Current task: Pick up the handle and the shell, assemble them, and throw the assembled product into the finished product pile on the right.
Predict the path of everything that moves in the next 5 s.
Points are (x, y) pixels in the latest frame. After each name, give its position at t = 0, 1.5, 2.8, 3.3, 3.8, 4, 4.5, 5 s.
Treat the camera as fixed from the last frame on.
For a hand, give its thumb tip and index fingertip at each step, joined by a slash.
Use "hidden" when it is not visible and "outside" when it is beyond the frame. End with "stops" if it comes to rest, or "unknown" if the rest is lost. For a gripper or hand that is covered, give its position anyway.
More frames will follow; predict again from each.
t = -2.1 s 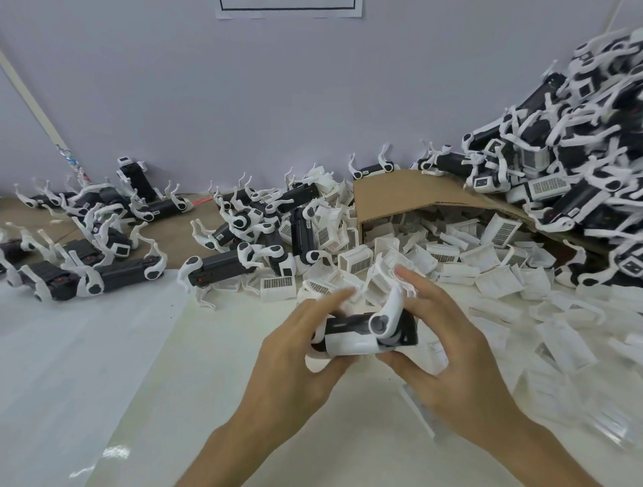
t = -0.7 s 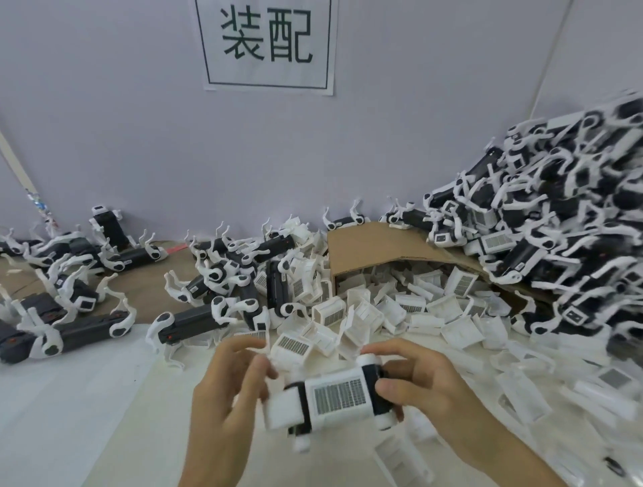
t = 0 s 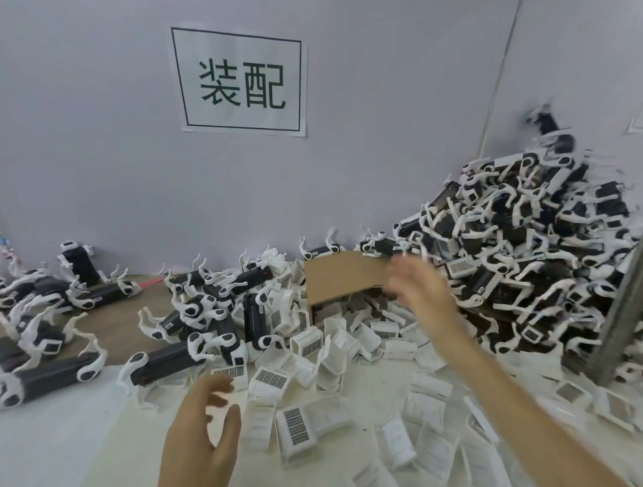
black handle with white legs: (166, 362) (177, 378) (272, 375) (273, 371) (289, 386) (291, 391) stops
white shell with grid pattern: hidden (337, 402) (300, 413) (294, 424) (319, 403) (319, 396) (316, 398) (310, 393)
left hand: (239, 411)/(242, 379) (142, 384)/(157, 397) (262, 433)/(253, 381) (261, 429)/(248, 393) (279, 446)/(272, 393) (278, 454)/(275, 396) (285, 461)/(281, 402) (287, 455)/(278, 401)
right hand: (387, 276)/(388, 258) (350, 414)/(350, 413) (309, 450)/(287, 390) (305, 463)/(285, 410) (306, 429)/(308, 367) (305, 415)/(315, 364) (310, 411)/(318, 367) (317, 404)/(321, 366)

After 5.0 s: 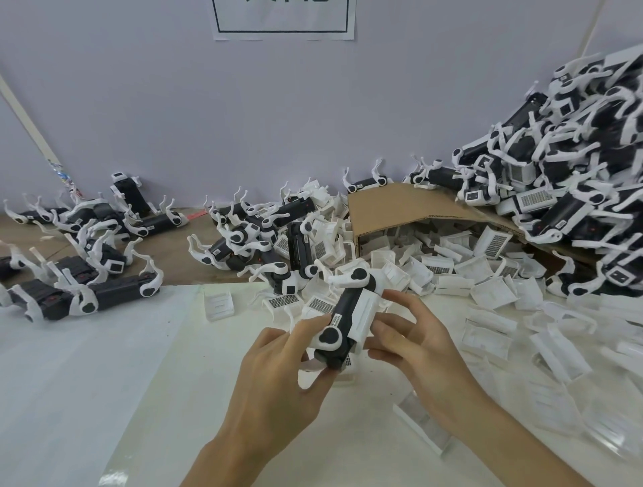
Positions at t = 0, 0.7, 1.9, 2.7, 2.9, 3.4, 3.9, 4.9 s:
black handle with white legs: (348, 316) (365, 307) (343, 329) (344, 328) (353, 326) (343, 333) (346, 335) (344, 343)
white shell with grid pattern: (363, 317) (376, 307) (345, 336) (345, 340) (358, 345) (350, 346) (346, 346) (345, 352)
left hand: (338, 373)/(330, 322) (352, 356)/(345, 309) (346, 364)/(354, 335) (344, 341)/(356, 322) (342, 352)/(346, 320) (348, 356)/(366, 338) (344, 346)/(357, 339) (342, 336)/(355, 335)
right hand: (372, 327)/(373, 293) (384, 306)/(350, 302) (347, 346)/(334, 318) (344, 357)/(346, 306) (351, 355)/(361, 310) (348, 351)/(360, 303) (348, 357)/(363, 322) (356, 344)/(339, 329)

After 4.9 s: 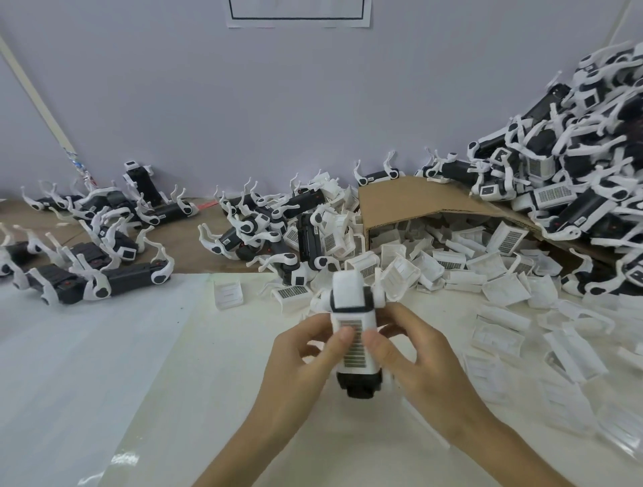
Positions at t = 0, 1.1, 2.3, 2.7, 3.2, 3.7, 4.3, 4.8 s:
black handle with white legs: (354, 334) (346, 326) (395, 301) outside hidden hidden hidden hidden
white shell with grid pattern: (355, 342) (350, 334) (399, 294) hidden hidden hidden hidden hidden
black handle with white legs: (289, 269) (289, 269) (289, 269) (289, 269) (289, 269) (289, 269) (288, 222) (340, 287)
white shell with grid pattern: hidden hidden hidden hidden hidden (437, 317) (425, 316) (414, 299)
left hand: (352, 327)/(365, 327) (357, 352)/(345, 311) (273, 299)/(283, 291) (306, 313)/(307, 299) (307, 324)/(300, 290) (278, 274)/(266, 250) (271, 204)/(278, 221) (332, 296)/(344, 290)
right hand: (367, 335)/(350, 320) (373, 328)/(393, 269) (412, 263)/(413, 267) (533, 129)/(548, 106) (431, 325)/(421, 316) (423, 331)/(423, 290) (422, 325)/(426, 324) (413, 307)/(424, 290)

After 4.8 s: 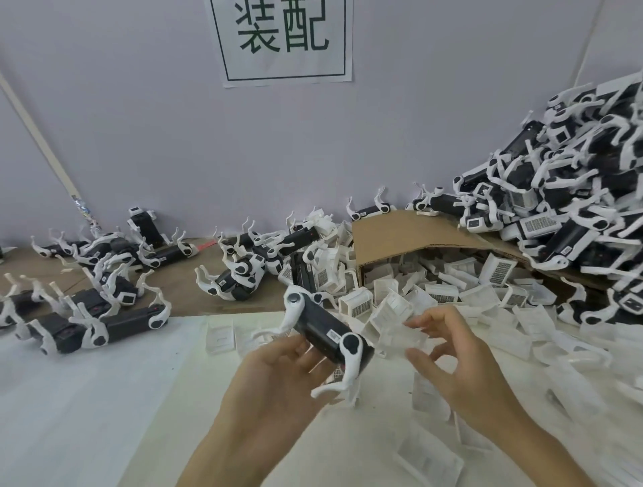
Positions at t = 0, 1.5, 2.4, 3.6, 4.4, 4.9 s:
black handle with white legs: (325, 332) (355, 384) (346, 393) (354, 393) (347, 382) (362, 384)
white shell with grid pattern: (402, 339) (376, 378) (364, 395) (369, 385) (361, 377) (367, 384)
left hand: (317, 342)/(330, 334) (353, 388)/(353, 366) (358, 388)/(354, 375) (361, 395)/(354, 382) (348, 378)/(349, 372) (343, 367)/(372, 377)
right hand: (401, 348)/(411, 330) (371, 377)/(373, 352) (359, 384)/(374, 404) (367, 370)/(375, 397) (368, 384)/(364, 370) (365, 379)/(335, 375)

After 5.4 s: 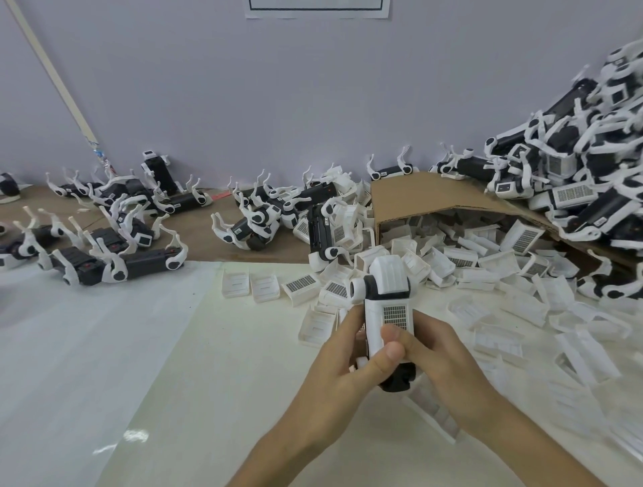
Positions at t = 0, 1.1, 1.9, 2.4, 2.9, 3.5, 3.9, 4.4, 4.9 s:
black handle with white legs: (388, 321) (379, 332) (385, 349) (405, 357) outside hidden hidden hidden hidden
white shell with grid pattern: (390, 326) (382, 338) (383, 351) (407, 353) hidden hidden hidden hidden hidden
black handle with white legs: (320, 232) (320, 232) (320, 232) (320, 232) (320, 232) (319, 225) (323, 220) (362, 278) (323, 278)
left hand: (404, 340)/(404, 306) (393, 351)/(398, 321) (406, 355)/(402, 337) (314, 305)/(332, 315) (328, 325)/(344, 329) (320, 327)/(336, 329) (355, 308)/(324, 279) (348, 296)/(337, 268) (295, 278)/(340, 307)
right hand: (378, 320)/(361, 320) (380, 325)/(358, 324) (434, 284)/(414, 280) (421, 307)/(400, 308) (561, 75)/(552, 71) (307, 238)/(330, 229) (326, 216)/(319, 223) (371, 301)/(358, 317) (392, 297)/(393, 254)

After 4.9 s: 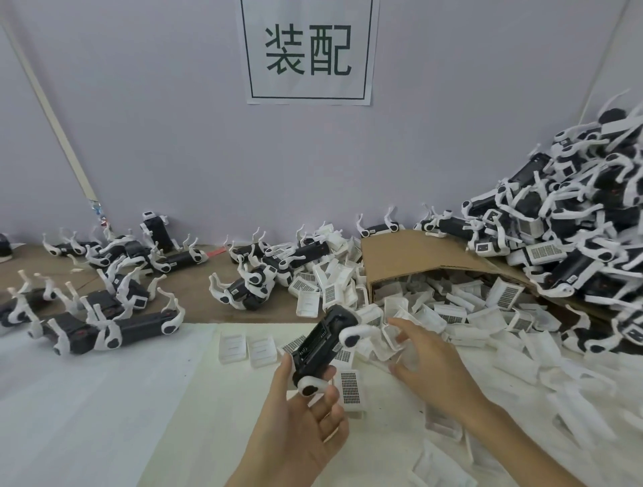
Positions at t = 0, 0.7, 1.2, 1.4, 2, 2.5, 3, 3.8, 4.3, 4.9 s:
black handle with white legs: (323, 345) (326, 346) (347, 354) (352, 355) (354, 360) (371, 361) (351, 360) (389, 381) (396, 380) (391, 389)
white shell with grid pattern: (390, 339) (422, 367) (412, 371) (410, 382) (392, 389) (387, 397) (401, 382) (402, 381) (408, 389) (401, 393)
left hand: (295, 346)/(340, 375) (308, 354)/(347, 374) (330, 360)/(364, 387) (338, 366)/(371, 391) (351, 375)/(363, 376) (374, 379)/(369, 376) (345, 370)/(353, 375) (390, 398)/(393, 384) (407, 416)/(391, 373) (395, 412)/(386, 390)
right hand: (388, 359)/(386, 314) (436, 367)/(421, 329) (430, 385)/(413, 349) (425, 387)/(414, 354) (405, 382)/(397, 371) (379, 411)/(391, 386) (402, 406)/(389, 362) (411, 378)/(410, 349) (416, 400)/(416, 354) (404, 404)/(409, 373)

